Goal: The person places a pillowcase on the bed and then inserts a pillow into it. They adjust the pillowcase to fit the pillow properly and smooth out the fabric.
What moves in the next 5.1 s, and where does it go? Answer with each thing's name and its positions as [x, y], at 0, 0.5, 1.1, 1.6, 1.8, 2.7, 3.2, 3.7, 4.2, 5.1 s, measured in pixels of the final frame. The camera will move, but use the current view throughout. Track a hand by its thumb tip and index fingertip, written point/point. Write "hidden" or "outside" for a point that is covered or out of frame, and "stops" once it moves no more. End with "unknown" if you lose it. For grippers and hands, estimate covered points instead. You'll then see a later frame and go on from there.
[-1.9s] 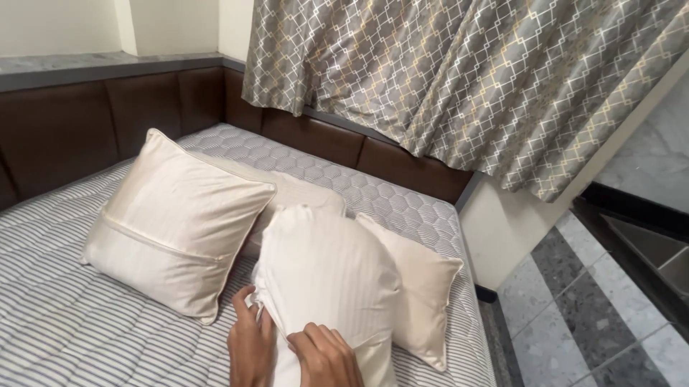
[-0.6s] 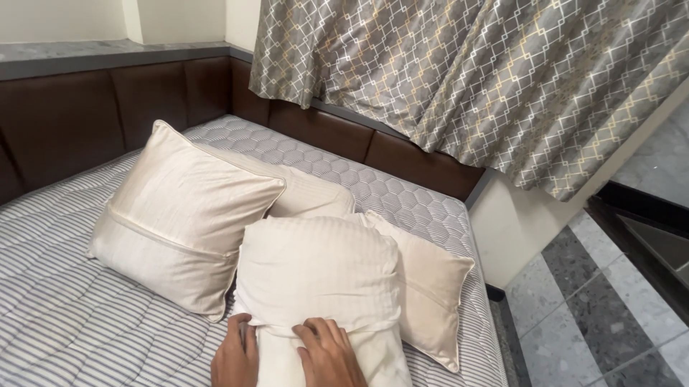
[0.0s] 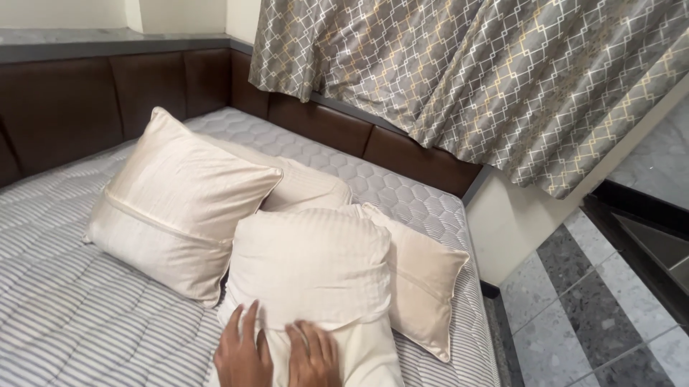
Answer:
white striped pillowcase: [310, 268] [309, 268] [311, 267] [309, 267] [311, 268] [310, 260] [317, 255] [330, 227] [326, 219] [325, 224]
off-white bed pillow: [310, 353] [308, 354] [309, 353] [307, 354] [308, 354] [297, 344] [302, 338] [313, 332] [326, 327] [315, 324]
left hand: [263, 333]/[253, 302] [259, 338]/[263, 311] [261, 338]/[263, 311] [258, 339]/[262, 313] [259, 340]/[262, 317] [260, 319]/[258, 313] [269, 328]/[251, 325] [287, 281]/[278, 271] [293, 275]/[285, 270] [287, 290]/[286, 283]
right hand: [295, 347]/[292, 324] [292, 345]/[298, 317] [292, 345]/[297, 318] [292, 345]/[296, 318] [293, 342]/[298, 318] [301, 309]/[291, 291] [310, 297]/[302, 280] [285, 238]/[281, 229] [290, 261]/[278, 259] [261, 243]/[260, 245]

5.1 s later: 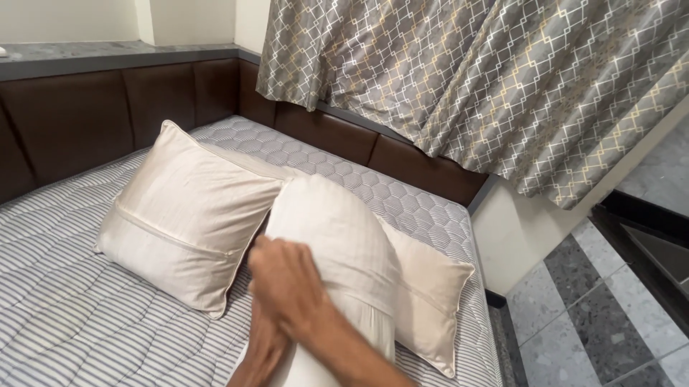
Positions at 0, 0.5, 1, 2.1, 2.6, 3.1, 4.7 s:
white striped pillowcase: [334, 245] [320, 273] [302, 270] [300, 271] [299, 273] [300, 271] [308, 301]
off-white bed pillow: [323, 349] [349, 359] [295, 362] [280, 355] [291, 352] [291, 348] outside
right hand: [270, 266]/[269, 268] [252, 353]/[265, 347] [305, 325]/[291, 303] [389, 312]/[383, 291] [389, 318]/[379, 296] [387, 322]/[378, 292] [292, 382]/[291, 362]

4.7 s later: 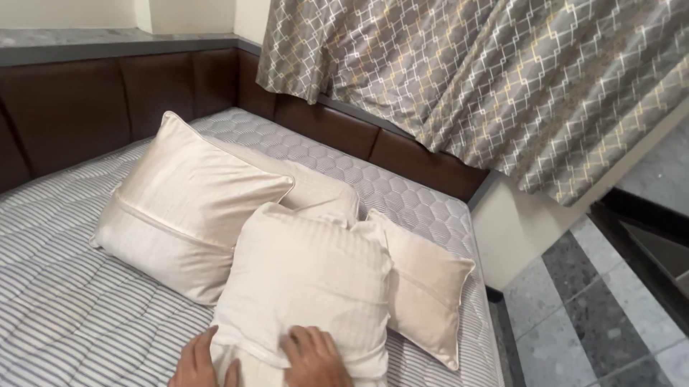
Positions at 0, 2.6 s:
off-white bed pillow: [269, 375] outside
right hand: [290, 366]/[289, 346] [280, 355]/[277, 335]

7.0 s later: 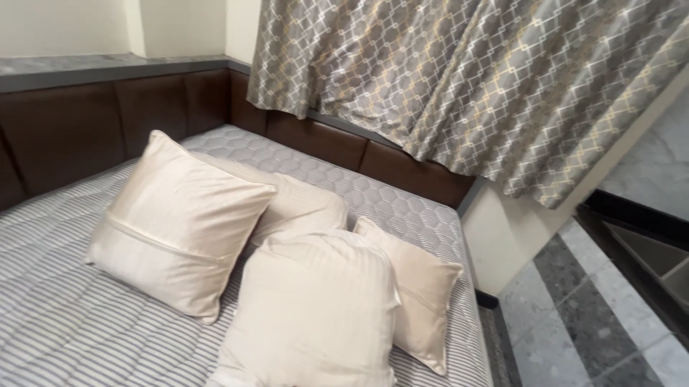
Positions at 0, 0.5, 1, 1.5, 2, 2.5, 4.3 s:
white striped pillowcase: hidden hidden hidden [316, 310] [308, 311] [300, 317] [296, 281]
off-white bed pillow: hidden hidden hidden outside outside outside [233, 383]

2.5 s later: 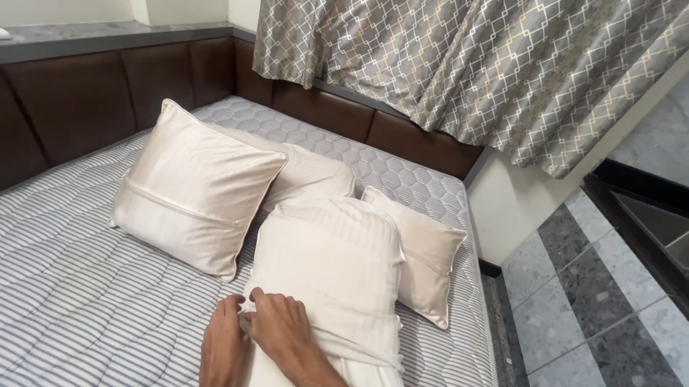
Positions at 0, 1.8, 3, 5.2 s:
white striped pillowcase: [326, 277] [327, 242] [307, 186] [285, 231]
off-white bed pillow: [312, 373] [274, 332] [281, 291] [336, 320]
right hand: [252, 314]/[255, 303] [236, 257]/[228, 252] [264, 213]/[264, 213] [240, 307]/[236, 296]

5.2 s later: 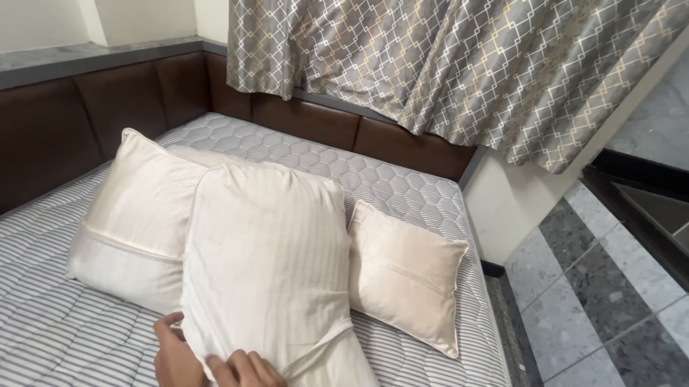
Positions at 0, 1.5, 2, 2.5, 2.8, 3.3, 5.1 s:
white striped pillowcase: [269, 269] [267, 258] [264, 258] [260, 257] [281, 241] [287, 250] hidden
off-white bed pillow: [334, 368] [278, 359] [253, 357] [209, 347] [252, 347] [303, 368] hidden
right hand: [220, 370]/[214, 357] [352, 337]/[341, 316] [342, 347]/[337, 334] [321, 349]/[322, 337] [305, 339]/[302, 312] [228, 302]/[217, 289] unknown

